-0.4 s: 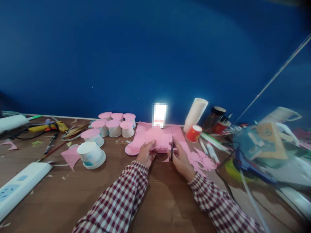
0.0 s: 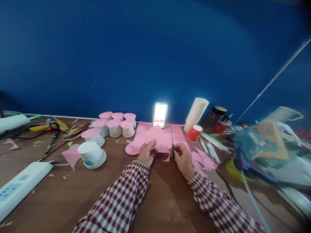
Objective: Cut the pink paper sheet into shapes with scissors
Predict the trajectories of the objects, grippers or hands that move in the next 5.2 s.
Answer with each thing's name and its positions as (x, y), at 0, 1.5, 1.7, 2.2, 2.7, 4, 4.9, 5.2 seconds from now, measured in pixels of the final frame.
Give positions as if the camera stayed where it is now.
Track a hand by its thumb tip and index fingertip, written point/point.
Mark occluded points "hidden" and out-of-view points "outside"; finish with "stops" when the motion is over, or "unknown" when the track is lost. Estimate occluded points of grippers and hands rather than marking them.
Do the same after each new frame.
left hand: (156, 140)/(153, 140) (159, 140)/(156, 142) (159, 140)/(156, 141) (161, 141)/(157, 141) (162, 142)/(159, 142) stops
right hand: (171, 148)/(172, 149) (165, 152)/(166, 146) (164, 155)/(163, 146) (164, 154)/(162, 147) (164, 154)/(161, 148) stops

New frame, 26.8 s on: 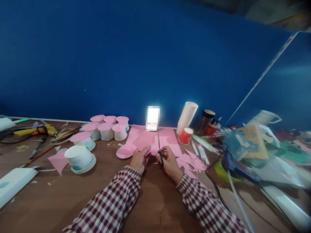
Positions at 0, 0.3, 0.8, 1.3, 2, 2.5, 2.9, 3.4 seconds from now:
left hand: (151, 146)/(148, 147) (151, 144)/(147, 146) (148, 143)/(145, 145) (144, 142)/(142, 144) (151, 145)/(148, 148) (153, 146)/(150, 149) (154, 147)/(152, 148) (154, 148)/(153, 150)
right hand: (156, 155)/(160, 152) (157, 154)/(161, 154) (155, 160)/(156, 154) (153, 162)/(153, 158) (155, 159)/(154, 154) (156, 157)/(155, 153) stops

